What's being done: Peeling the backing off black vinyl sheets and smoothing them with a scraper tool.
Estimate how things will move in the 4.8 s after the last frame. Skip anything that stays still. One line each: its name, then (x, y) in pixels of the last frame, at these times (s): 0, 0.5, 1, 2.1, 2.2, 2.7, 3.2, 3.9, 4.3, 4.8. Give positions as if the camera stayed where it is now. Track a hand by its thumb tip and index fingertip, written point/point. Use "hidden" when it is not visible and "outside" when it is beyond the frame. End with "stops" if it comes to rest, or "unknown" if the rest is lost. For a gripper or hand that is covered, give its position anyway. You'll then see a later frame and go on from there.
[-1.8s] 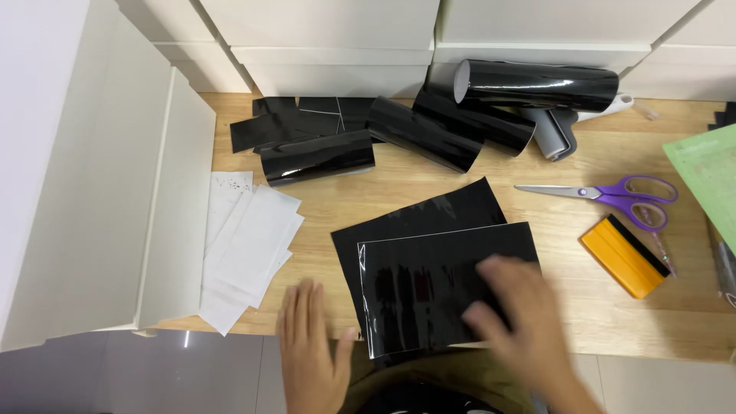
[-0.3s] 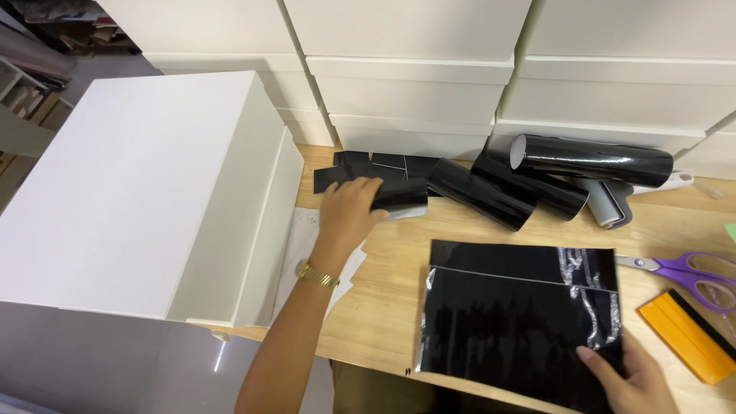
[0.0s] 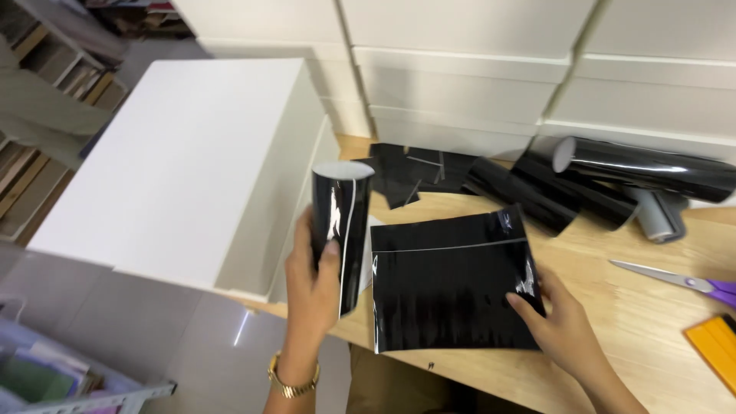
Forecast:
stack of flat black vinyl sheets: (455, 283) (422, 258) stops
curled glossy black vinyl sheet: (340, 236) (481, 289) (525, 314) (486, 293) (486, 290) (489, 296) (501, 284) (504, 277) (511, 274) (518, 306)
left hand: (332, 240)/(320, 202) (453, 317)/(410, 266) (490, 296)/(459, 256) (464, 357)/(474, 365) (470, 356)/(475, 361) (478, 353)/(461, 356) (478, 331)/(479, 343) (471, 306)/(474, 315) (492, 291)/(491, 301) (490, 294)/(487, 302)
right hand: (512, 296)/(521, 263) (525, 317)/(515, 302) outside/(566, 371) (522, 377)/(497, 349) (513, 361)/(501, 359) (493, 367)/(509, 360) (514, 351)/(513, 331) (521, 312)/(523, 315) (533, 309)/(528, 302) (527, 316)/(527, 292)

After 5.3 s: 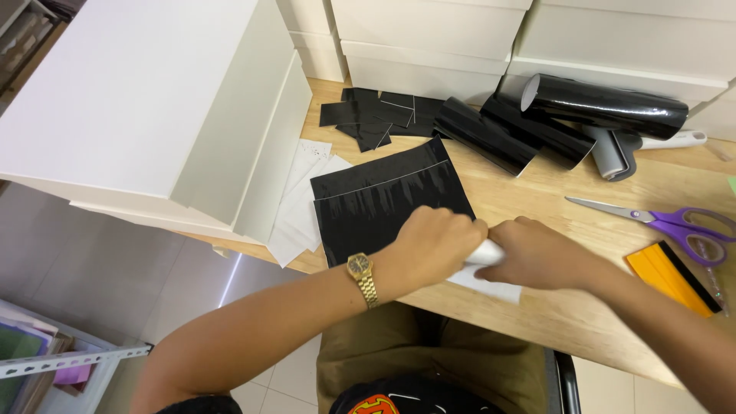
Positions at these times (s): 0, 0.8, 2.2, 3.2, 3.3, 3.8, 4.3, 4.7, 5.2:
curled glossy black vinyl sheet: (483, 258) (486, 256) (510, 226) (503, 240) (505, 237) (507, 210) (527, 241) (506, 242) (467, 253)
left hand: (455, 261)/(470, 234) (477, 273)/(466, 257) (494, 222)/(484, 229) (512, 266)/(493, 269) (496, 227)/(483, 234) (527, 218)/(504, 195) (475, 235)/(483, 211) (440, 245)/(451, 217) (393, 230)/(386, 177)
right hand: (479, 275)/(490, 261) (496, 274)/(504, 247) (512, 238)/(524, 227) (524, 216)/(528, 222) (514, 240)/(522, 235) (534, 232)/(567, 172) (481, 256)/(591, 211) (522, 242)/(590, 200) (541, 254)/(573, 281)

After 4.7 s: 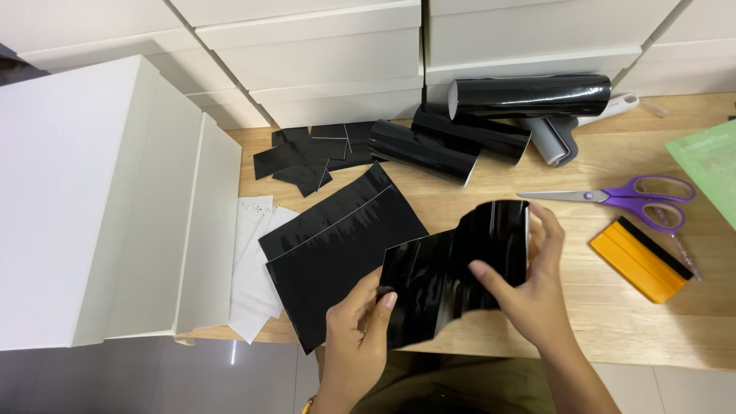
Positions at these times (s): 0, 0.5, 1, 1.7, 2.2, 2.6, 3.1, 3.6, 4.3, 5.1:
curled glossy black vinyl sheet: (458, 274) (427, 287) (438, 291) (440, 302) (444, 292) (444, 293) (445, 297) (448, 301) (443, 285) (476, 289)
left hand: (390, 297)/(395, 262) (347, 281)/(326, 229) (529, 359)/(521, 322) (530, 372)/(522, 344) (525, 362)/(511, 362) (530, 362)/(516, 362) (468, 316)/(468, 322) (355, 272)/(367, 263) (311, 273)/(320, 252) (496, 333)/(486, 335)
right hand: (476, 266)/(530, 208) (502, 266)/(539, 290) (551, 380)/(540, 375) (534, 381)/(523, 387) (530, 378)/(518, 381) (528, 376)/(521, 382) (537, 372)/(533, 385) (568, 378)/(560, 386) (599, 370)/(593, 374) (585, 357)/(574, 360)

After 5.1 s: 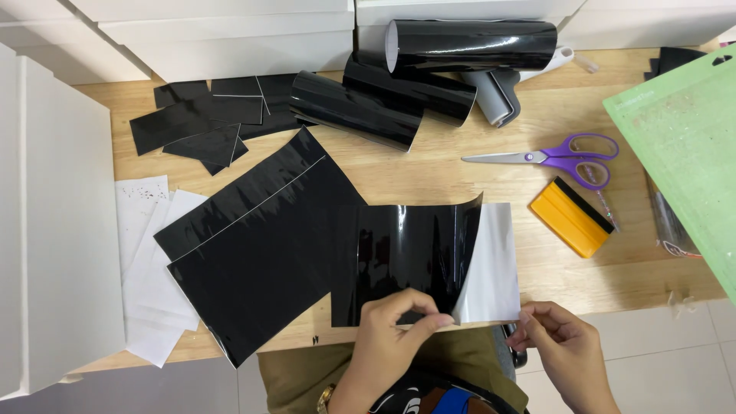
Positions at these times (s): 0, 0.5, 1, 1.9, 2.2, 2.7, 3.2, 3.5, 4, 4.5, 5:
curled glossy black vinyl sheet: (423, 265) (421, 263) (434, 271) (435, 244) (434, 250) (430, 243) (431, 240) (431, 240) (463, 272) (463, 285) (457, 285)
orange scraper with black edge: (570, 216) (570, 216) (568, 216) (435, 308) (491, 234) (550, 219) (432, 234) (490, 158) (412, 287) (571, 188) (523, 216)
left hand: (451, 316)/(440, 319) (491, 355)/(474, 328) (401, 319)/(393, 294) (422, 330)/(427, 333) (416, 330)/(425, 336) (419, 324)/(430, 324) (421, 334)/(432, 319) (410, 342)/(432, 323) (388, 322)/(410, 314) (393, 314)/(406, 320) (388, 319)/(411, 324)
right hand: (525, 316)/(514, 319) (523, 313)/(514, 317) (577, 239)/(594, 211) (423, 312)/(432, 265) (474, 238)/(500, 200) (523, 208)/(582, 179) (413, 243)/(430, 201) (468, 159)/(496, 118) (403, 292)/(404, 251) (557, 187)/(593, 154) (507, 221)/(542, 193)

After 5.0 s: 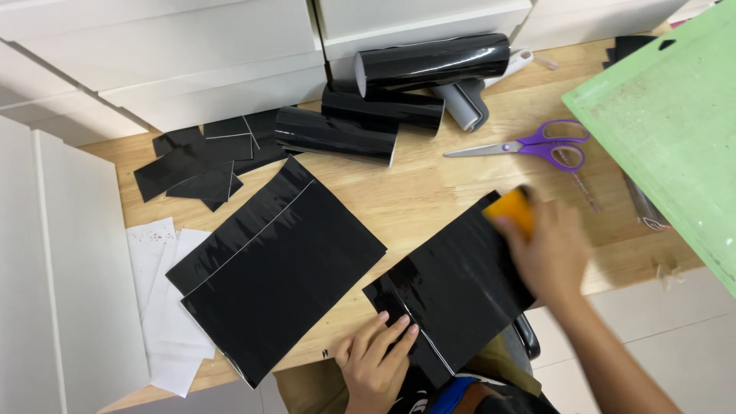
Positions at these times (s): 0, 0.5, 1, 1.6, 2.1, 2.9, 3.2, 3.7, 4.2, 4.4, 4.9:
curled glossy black vinyl sheet: (458, 287) (461, 287) (466, 317) (373, 277) (367, 307) (371, 300) stops
orange scraper with black edge: (515, 213) (512, 249) (572, 203) (568, 215) stops
left hand: (396, 329)/(418, 331) (408, 337)/(424, 333) outside/(377, 398) (447, 368)/(427, 319) (442, 364)/(420, 339) (466, 358)/(458, 334) (465, 355)/(461, 338) (463, 354)/(463, 344) stops
right hand: (499, 220)/(529, 189) (507, 257)/(517, 222) (574, 201)/(601, 173) (466, 354)/(452, 369) (468, 354)/(447, 339) (463, 349)/(462, 339) (465, 347)/(466, 346) (463, 347)/(466, 348) stops

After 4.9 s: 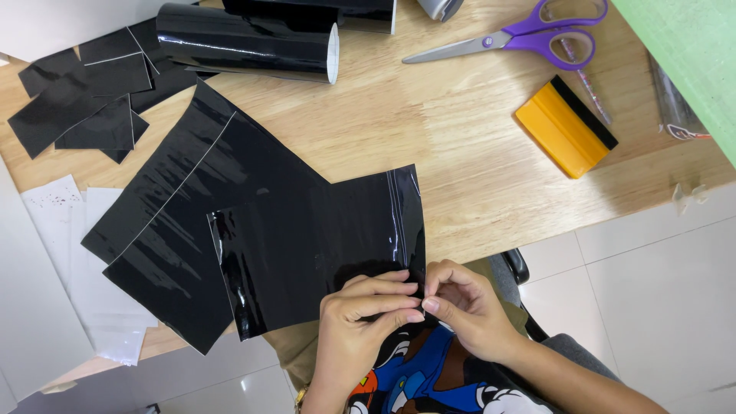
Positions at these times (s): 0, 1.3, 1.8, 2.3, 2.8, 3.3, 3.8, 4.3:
curled glossy black vinyl sheet: (320, 251) (330, 254) (327, 251) (334, 247) (360, 237) (364, 215) (365, 218) (368, 220)
orange scraper with black edge: (565, 127) (565, 127) (565, 127) (565, 127) (546, 137) (404, 237) (510, 140) (386, 153)
left hand: (422, 313)/(421, 304) (254, 270)/(261, 252) (269, 299)/(311, 269) (312, 275)/(312, 250) (351, 283)/(351, 240) (404, 282)/(331, 221) (406, 282)/(327, 222) (413, 282)/(310, 227)
right hand: (425, 300)/(427, 302) (440, 287)/(422, 273) (444, 280)/(423, 264) (458, 265)/(473, 266) (516, 155)/(552, 93) (393, 254)/(393, 191) (486, 151)/(530, 95) (367, 169)/(386, 110)

